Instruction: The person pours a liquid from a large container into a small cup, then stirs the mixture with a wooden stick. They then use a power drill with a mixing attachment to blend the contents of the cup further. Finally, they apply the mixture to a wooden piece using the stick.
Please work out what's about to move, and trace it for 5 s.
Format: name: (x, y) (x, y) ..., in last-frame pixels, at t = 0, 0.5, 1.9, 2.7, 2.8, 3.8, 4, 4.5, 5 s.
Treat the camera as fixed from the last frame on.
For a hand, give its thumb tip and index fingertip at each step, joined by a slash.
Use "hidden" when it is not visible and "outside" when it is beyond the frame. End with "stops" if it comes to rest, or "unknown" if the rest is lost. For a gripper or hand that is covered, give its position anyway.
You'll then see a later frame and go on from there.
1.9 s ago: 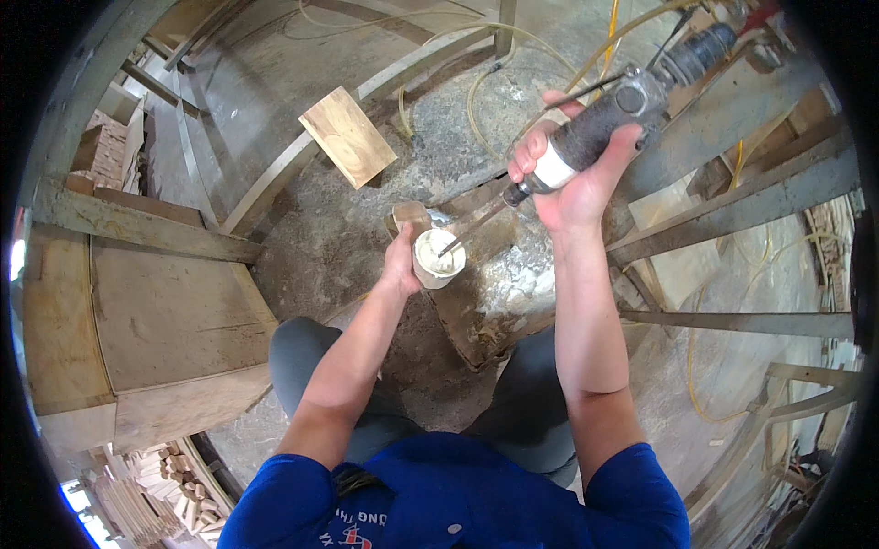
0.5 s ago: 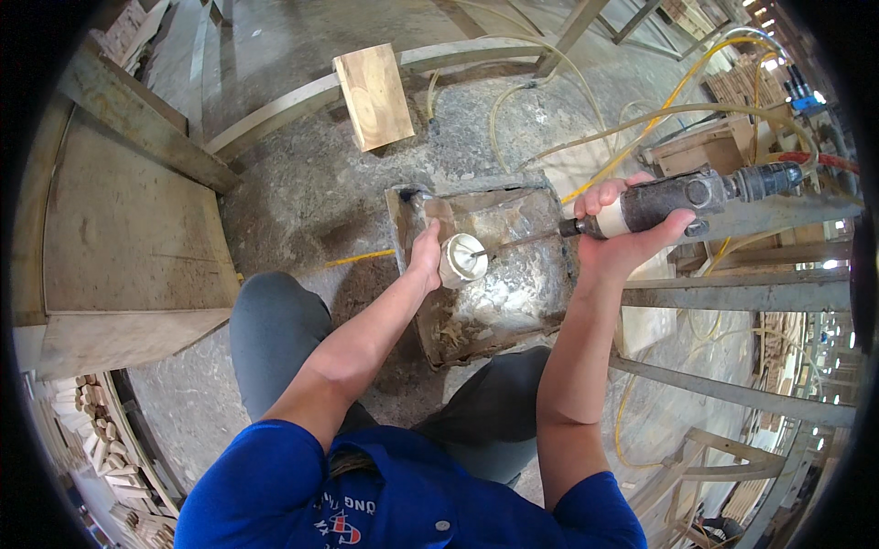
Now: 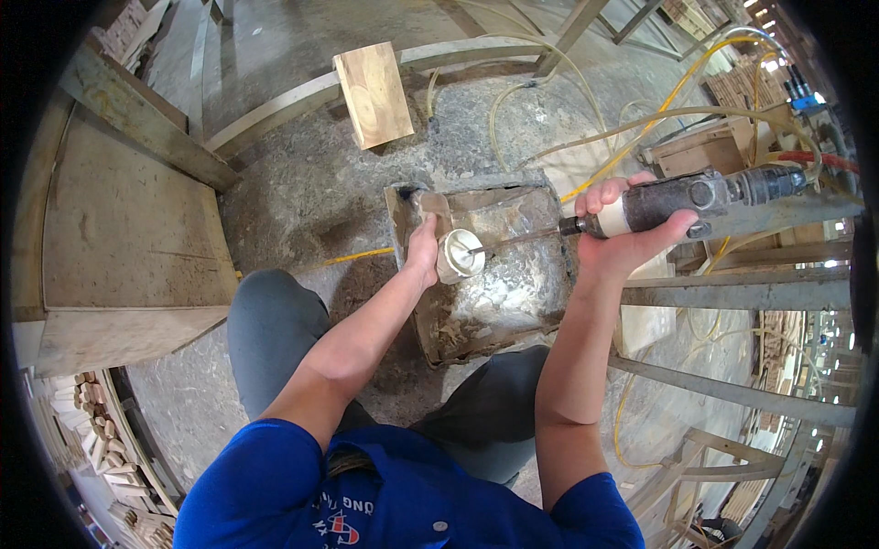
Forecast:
small cup of white paste: (460, 255) (462, 262) (454, 256) (452, 252) (452, 253) (443, 252) (440, 254) (433, 250) (431, 248)
pneumatic drill with mixing attachment: (657, 203) (640, 190) hidden (656, 211) (657, 212) (651, 200) stops
flat brown scraper: (434, 206) (441, 205) (426, 204) (421, 200) stops
left hand: (432, 213)/(447, 217) (436, 214)/(447, 219) (424, 213)/(439, 216) (421, 208)/(433, 212) (421, 208)/(433, 213) (416, 210)/(431, 213) stops
right hand: (703, 225)/(635, 181) (703, 199)/(625, 147) unknown

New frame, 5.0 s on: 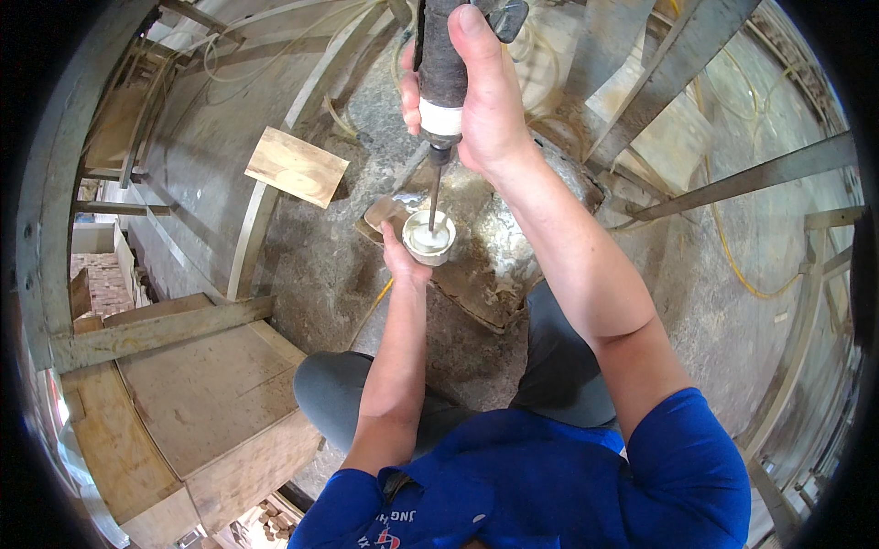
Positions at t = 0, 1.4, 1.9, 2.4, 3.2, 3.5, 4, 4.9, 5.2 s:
small cup of white paste: (429, 236) (412, 231) (408, 230) (410, 239) (414, 236) (425, 227) (438, 229) (431, 236) (432, 235)
pneumatic drill with mixing attachment: (444, 58) (439, 73) (429, 75) (462, 51) (454, 58) (477, 61) (468, 68) (441, 72) (438, 76)
flat brown scraper: (383, 214) (353, 207) (357, 210) (367, 204) (358, 204) (375, 211) stops
left hand: (383, 220)/(406, 213) (353, 223)/(370, 204) (361, 220)/(380, 203) (366, 219)/(400, 200) (368, 220)/(383, 204) (386, 212)/(402, 200) (391, 211)/(401, 200) (385, 216)/(397, 204) (385, 218)/(396, 207)
right hand: (460, 12)/(413, 70) (470, 20)/(399, 78) (445, 32)/(398, 76) outside/(433, 42) outside/(407, 57) (504, 40)/(444, 64) (501, 39)/(435, 68) (472, 23)/(402, 74) (460, 22)/(396, 77)

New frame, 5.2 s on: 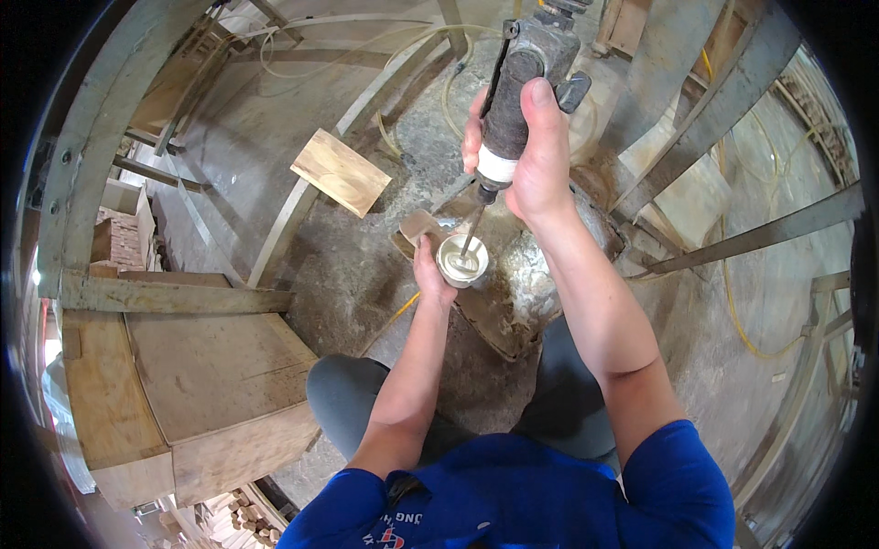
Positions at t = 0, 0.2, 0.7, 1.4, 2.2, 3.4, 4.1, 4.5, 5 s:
right hand: (538, 77)/(474, 110) (534, 75)/(470, 107) (540, 72)/(475, 106) (537, 72)/(478, 109) (527, 76)/(478, 108) (532, 75)/(479, 111) (530, 75)/(476, 108) (527, 58)/(474, 106) (536, 60)/(481, 104)

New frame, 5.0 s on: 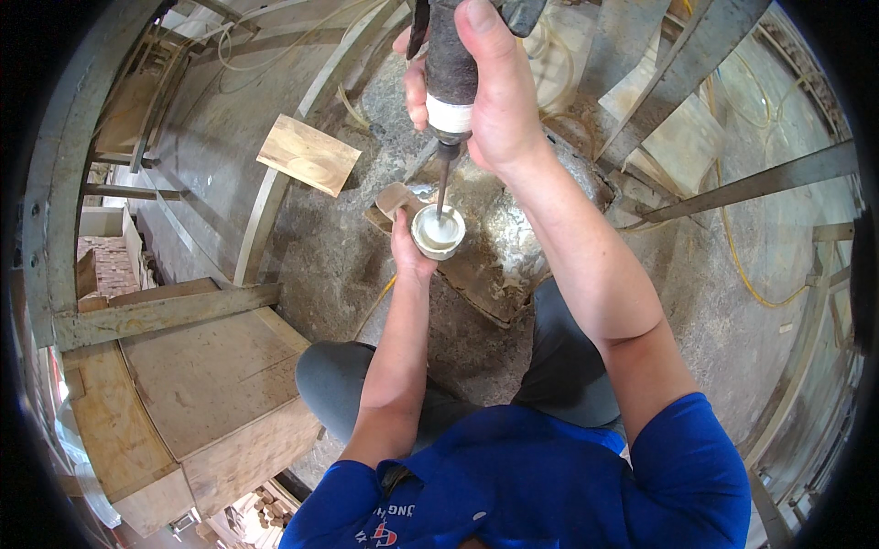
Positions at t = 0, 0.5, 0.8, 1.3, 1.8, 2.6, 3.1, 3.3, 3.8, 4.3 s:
small cup of white paste: (438, 231) (436, 228) (436, 229) (437, 229) (437, 229) (434, 229) (424, 229) stops
pneumatic drill with mixing attachment: (450, 55) (458, 57) (455, 57) (457, 57) (456, 61) (464, 61) (462, 52) (429, 66) (409, 82) (443, 73)
flat brown scraper: (394, 200) (394, 199) (392, 200) (393, 200) (393, 200) (389, 204) (377, 205) stops
left hand: (399, 209)/(418, 201) (399, 210)/(418, 201) (397, 210)/(415, 201) (396, 210)/(420, 200) (395, 211)/(419, 201) (397, 210)/(422, 201) (382, 214)/(400, 206) (379, 217)/(404, 210) (379, 216)/(394, 210) (381, 212)/(396, 205)
right hand: outside/(420, 54) outside/(423, 56) outside/(419, 53) outside/(424, 57) outside/(422, 67) (511, 6)/(432, 33) (555, 13)/(384, 45) (529, 20)/(358, 60) (519, 42)/(335, 86) (545, 40)/(368, 61)

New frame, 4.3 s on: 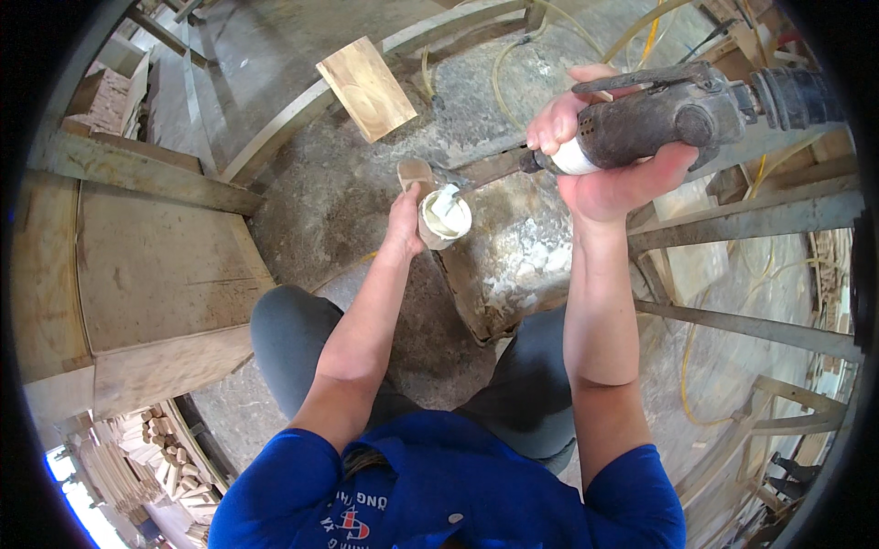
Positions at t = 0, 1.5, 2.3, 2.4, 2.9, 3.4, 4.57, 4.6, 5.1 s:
small cup of white paste: (444, 218) (451, 205) (447, 196) (444, 195) (443, 193) (405, 175) (382, 147) (381, 145) (423, 265)
pneumatic drill with mixing attachment: (635, 130) (685, 141) (704, 155) (709, 155) (725, 165) (666, 121) (468, 138) (468, 137) (446, 109)
flat brown scraper: (415, 173) (407, 158) (396, 150) (392, 149) (388, 152) (336, 161) (329, 104) (331, 100) (383, 199)
left hand: (416, 181)/(430, 182) (410, 168)/(420, 167) (398, 164)/(408, 157) (398, 163)/(410, 155) (392, 164)/(401, 157) (348, 170)/(347, 157) (333, 118)/(377, 109) (335, 115)/(381, 106) (394, 217)/(424, 219)
right hand: (715, 170)/(577, 67) (751, 208)/(653, 75) (761, 226)/(696, 82) (763, 228)/(703, 85) (775, 230)/(722, 92) (703, 117)/(630, 67) (476, 168)/(501, 134) (478, 172)/(503, 137) (521, 261)/(526, 249)

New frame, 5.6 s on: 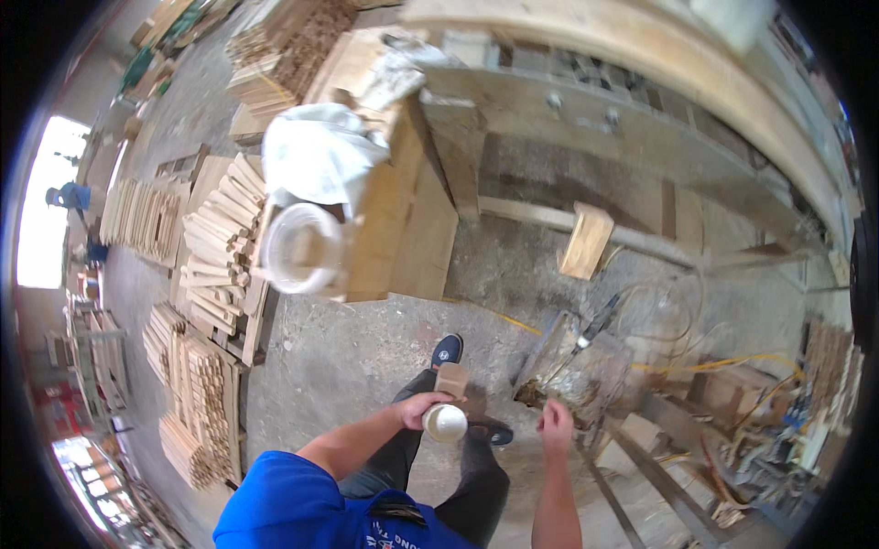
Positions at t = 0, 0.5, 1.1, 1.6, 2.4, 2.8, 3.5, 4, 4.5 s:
small cup of white paste: (445, 423) (400, 388) (533, 385) outside outside outside (762, 521) (788, 500) (763, 535)
flat brown scraper: (450, 380) (384, 332) (578, 346) outside outside (724, 548) hidden hidden hidden
left hand: (453, 397)/(468, 400) (395, 354)/(417, 356) (559, 369)/(569, 385) outside outside outside (770, 514)/(767, 519) unknown
right hand: (544, 402)/(544, 398) (420, 263)/(421, 247) (569, 516)/(573, 508) outside outside outside (746, 548)/(746, 543) outside unknown

